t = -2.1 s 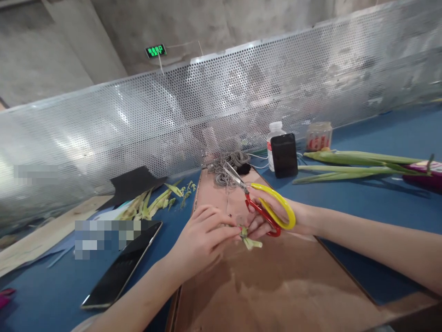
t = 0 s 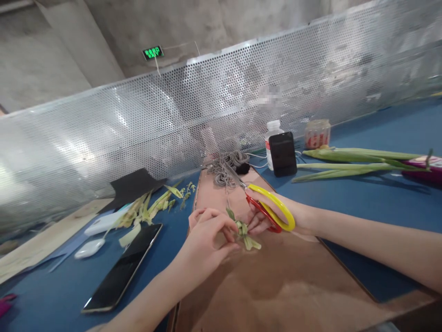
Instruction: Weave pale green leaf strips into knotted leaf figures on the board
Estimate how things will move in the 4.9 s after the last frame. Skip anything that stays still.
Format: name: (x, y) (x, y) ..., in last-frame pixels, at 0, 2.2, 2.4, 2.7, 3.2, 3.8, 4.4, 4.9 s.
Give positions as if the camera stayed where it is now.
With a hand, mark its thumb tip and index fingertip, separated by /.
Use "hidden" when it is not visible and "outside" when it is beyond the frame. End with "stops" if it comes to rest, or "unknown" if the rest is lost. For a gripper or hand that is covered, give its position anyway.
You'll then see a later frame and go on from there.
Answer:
red and yellow handled scissors: (257, 196) hidden hidden hidden hidden (321, 202) stops
knotted pale green leaf figure: (243, 231) (252, 254) (251, 249) (257, 250) (261, 252) (252, 252) stops
left hand: (235, 242)/(237, 232) (244, 252)/(247, 248) (241, 251)/(247, 257) (247, 256)/(250, 253) (259, 258)/(267, 245) (249, 253)/(257, 252) (248, 252)/(253, 255) (248, 253)/(254, 256)

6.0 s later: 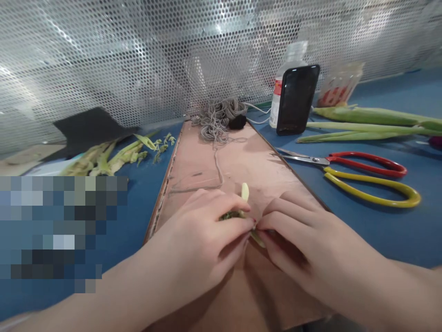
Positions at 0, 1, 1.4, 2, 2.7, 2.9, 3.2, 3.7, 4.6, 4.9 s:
knotted pale green leaf figure: (249, 223) (233, 235) (229, 230) (226, 231) (228, 231) (228, 229) (230, 222) (239, 206) stops
left hand: (247, 231)/(259, 228) (229, 227)/(258, 180) (224, 232)/(257, 174) (219, 232)/(255, 172) unknown
right hand: (265, 229)/(261, 239) (249, 238)/(240, 241) (246, 238)/(235, 240) (244, 238)/(236, 242) (239, 228)/(230, 231) (242, 227)/(230, 231) (245, 220)/(229, 224) (250, 198)/(240, 207) (249, 202)/(238, 207) (248, 206)/(235, 207)

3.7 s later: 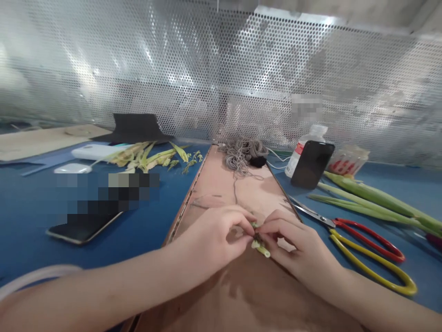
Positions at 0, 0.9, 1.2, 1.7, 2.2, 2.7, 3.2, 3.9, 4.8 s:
knotted pale green leaf figure: (257, 240) (258, 239) (257, 237) (257, 240) (254, 243) (253, 237) (252, 238) (255, 230) (281, 263)
left hand: (250, 236)/(256, 238) (251, 239)/(254, 242) (255, 238)/(255, 235) (252, 244)/(252, 242) (250, 241)/(250, 245) (249, 234)/(250, 243) (248, 232)/(248, 242) (246, 220)/(250, 226) (270, 250)/(277, 259)
right hand: (267, 236)/(258, 241) (265, 239)/(256, 240) (264, 242)/(254, 239) (264, 237)/(254, 238) (270, 250)/(262, 249) (265, 246)/(252, 247) (264, 247)/(252, 252) (263, 233)/(260, 235) (298, 264)/(291, 269)

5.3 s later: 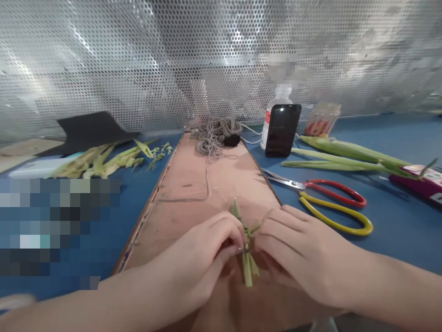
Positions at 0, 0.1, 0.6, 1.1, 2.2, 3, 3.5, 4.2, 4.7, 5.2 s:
left hand: (235, 242)/(242, 255) (234, 242)/(240, 255) (231, 238)/(241, 247) (240, 246)/(251, 244) (235, 236)/(240, 247) (240, 245)/(245, 238) (238, 236)/(245, 233) (247, 245)/(250, 246) (245, 240)/(246, 241) (243, 236)/(245, 240)
right hand: (263, 249)/(261, 255) (262, 247)/(260, 255) (269, 247)/(262, 261) (259, 250)/(255, 254) (257, 257)/(267, 263) (269, 250)/(269, 257) (267, 253)/(267, 260) (259, 243)/(260, 248) (262, 239)/(255, 239) (261, 242)/(256, 240)

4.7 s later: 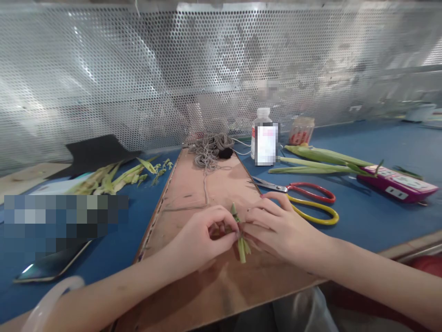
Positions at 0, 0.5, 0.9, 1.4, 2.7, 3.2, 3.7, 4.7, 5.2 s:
knotted pale green leaf figure: (240, 234) (239, 231) (238, 226) stops
left hand: (236, 234)/(237, 235) (234, 231)/(236, 234) (232, 225)/(233, 227) (229, 225)/(234, 230) (233, 218)/(235, 223) (239, 216)/(236, 215) (241, 218)/(243, 220) (237, 224)/(241, 226) (240, 222)/(241, 224)
right hand: (249, 232)/(244, 233) (247, 233)/(245, 234) (247, 229)/(246, 235) (249, 232)/(251, 238) (251, 228)/(249, 234) (249, 226)/(247, 231) (248, 225)/(242, 225) (248, 229)/(243, 227) (250, 223)/(240, 221)

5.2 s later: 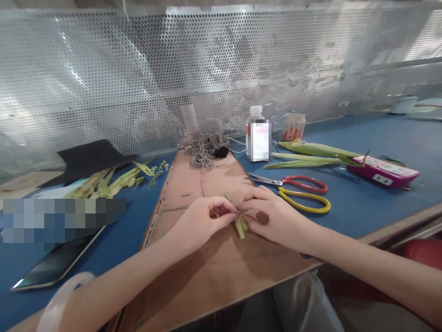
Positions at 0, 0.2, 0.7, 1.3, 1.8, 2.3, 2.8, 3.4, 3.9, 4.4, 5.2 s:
left hand: (238, 214)/(239, 217) (237, 213)/(237, 217) (237, 216)/(239, 220) (238, 212)/(237, 216) (238, 212)/(235, 214) (238, 213)/(236, 215) (236, 212)/(235, 214) (236, 212)/(236, 213) (236, 210)/(236, 212) (231, 208)/(231, 210) (234, 213)/(235, 215)
right hand: (248, 215)/(238, 213) (245, 214)/(237, 216) (246, 217)/(239, 218) (248, 215)/(241, 216) (246, 213)/(239, 217) (243, 209)/(240, 212) (240, 212)/(241, 214) (243, 214)/(238, 215) (242, 213)/(239, 216) (242, 212)/(239, 214) (237, 211)/(237, 212)

